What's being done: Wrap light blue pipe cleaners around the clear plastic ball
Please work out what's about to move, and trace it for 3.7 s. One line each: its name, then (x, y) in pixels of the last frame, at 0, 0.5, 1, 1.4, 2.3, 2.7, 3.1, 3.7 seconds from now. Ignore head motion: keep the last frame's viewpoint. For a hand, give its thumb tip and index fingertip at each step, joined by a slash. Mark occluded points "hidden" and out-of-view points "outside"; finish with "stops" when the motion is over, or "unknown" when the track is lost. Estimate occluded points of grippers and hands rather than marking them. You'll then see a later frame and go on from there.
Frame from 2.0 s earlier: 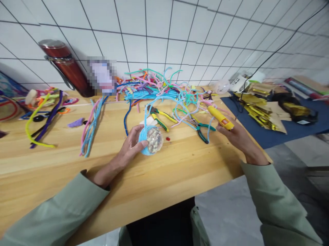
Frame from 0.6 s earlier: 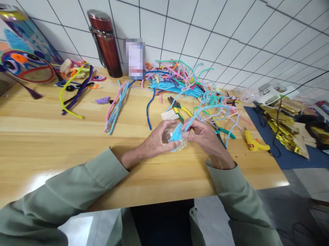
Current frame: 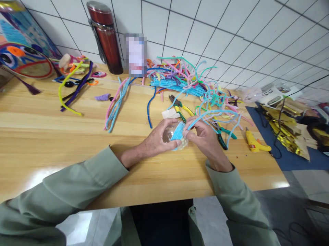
clear plastic ball with blue wrapping: (175, 136) (175, 136) (175, 137) (174, 137) (174, 138) (178, 138) (179, 141) (171, 130)
light blue pipe cleaner: (197, 119) (197, 119) (197, 120) (196, 119) (196, 118) (195, 116) (188, 114) (171, 100)
left hand: (181, 143)/(179, 123) (181, 144)/(180, 123) (181, 144)/(180, 122) (179, 144)/(179, 123) (180, 142)/(177, 125) (183, 135)/(179, 124) (183, 132)/(179, 125) (171, 114)/(175, 120)
right hand: (183, 131)/(184, 131) (183, 132)/(184, 130) (182, 131)/(184, 130) (178, 132)/(183, 130) (178, 134)/(181, 132) (180, 128)/(184, 125) (181, 125)/(180, 121) (176, 137)/(179, 121)

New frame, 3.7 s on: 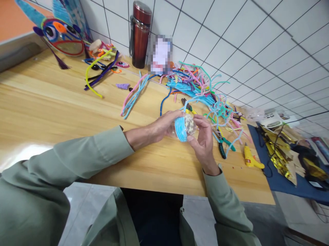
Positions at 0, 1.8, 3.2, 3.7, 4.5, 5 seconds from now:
light blue pipe cleaner: (189, 102) (191, 102) (203, 114) (201, 113) (200, 111) (199, 110)
right hand: (187, 135)/(193, 121) (183, 140)/(189, 123) (193, 129)/(190, 122) (191, 131)/(189, 122) (188, 134)/(188, 120) (188, 134)/(188, 120)

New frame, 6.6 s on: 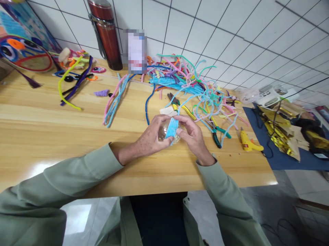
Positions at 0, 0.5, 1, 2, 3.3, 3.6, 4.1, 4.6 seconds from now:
light blue pipe cleaner: (181, 105) (182, 106) (182, 106) (184, 106) (187, 109) (187, 109) stops

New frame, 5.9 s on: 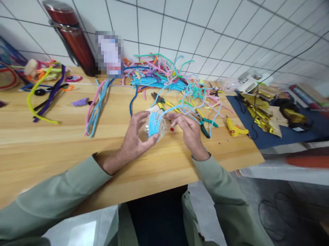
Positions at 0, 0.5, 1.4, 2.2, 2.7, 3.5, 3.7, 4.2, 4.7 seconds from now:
clear plastic ball with blue wrapping: (152, 127) (162, 135) (159, 130) (156, 128) (154, 127) (150, 123) stops
yellow hot glue gun: (235, 129) (237, 129) (208, 130) (188, 122) (200, 113) (202, 119) (200, 117) (196, 125) (185, 124)
light blue pipe cleaner: (172, 109) (173, 108) (166, 101) (171, 105) (171, 114) (170, 120) (170, 120) (170, 114) (170, 113)
left hand: (159, 135)/(152, 116) (159, 134)/(158, 121) (155, 129)/(154, 117) (158, 133)/(154, 116) (161, 136)/(157, 115) (156, 130)/(148, 112) (156, 130)/(148, 112) (157, 130)/(149, 112) (157, 132)/(150, 112)
right hand: (180, 118)/(173, 129) (241, 131)/(241, 131) (198, 137)/(197, 129) (185, 130)/(183, 128) (197, 123)/(186, 110) (198, 129)/(191, 128) (197, 126)/(193, 129) (192, 134)/(187, 127) (181, 132)/(182, 132)

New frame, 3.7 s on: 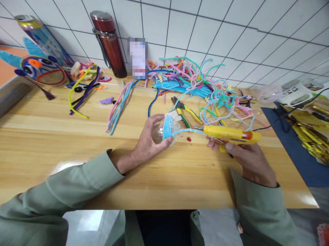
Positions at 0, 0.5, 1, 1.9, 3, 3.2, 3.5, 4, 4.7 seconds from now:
yellow hot glue gun: (230, 135) (224, 146) (208, 141) stops
light blue pipe cleaner: (188, 130) (189, 123) (189, 123) (189, 127) stops
left hand: (171, 139)/(165, 118) (172, 139)/(166, 119) (172, 142)/(167, 119) (175, 144)/(170, 121) stops
right hand: (223, 144)/(215, 145) (215, 154)/(209, 142) (201, 147)/(200, 147) stops

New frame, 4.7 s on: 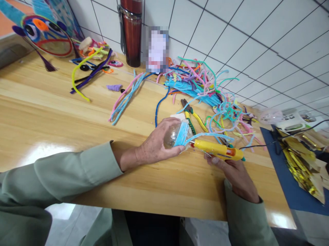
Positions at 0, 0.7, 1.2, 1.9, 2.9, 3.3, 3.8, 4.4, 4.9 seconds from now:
right hand: (209, 156)/(204, 154) (209, 156)/(203, 153) (209, 156)/(204, 154) (210, 156)/(204, 154) (211, 157)/(206, 158) (210, 156)/(209, 161) (210, 157)/(208, 161) (210, 157)/(207, 159) (210, 156)/(206, 156)

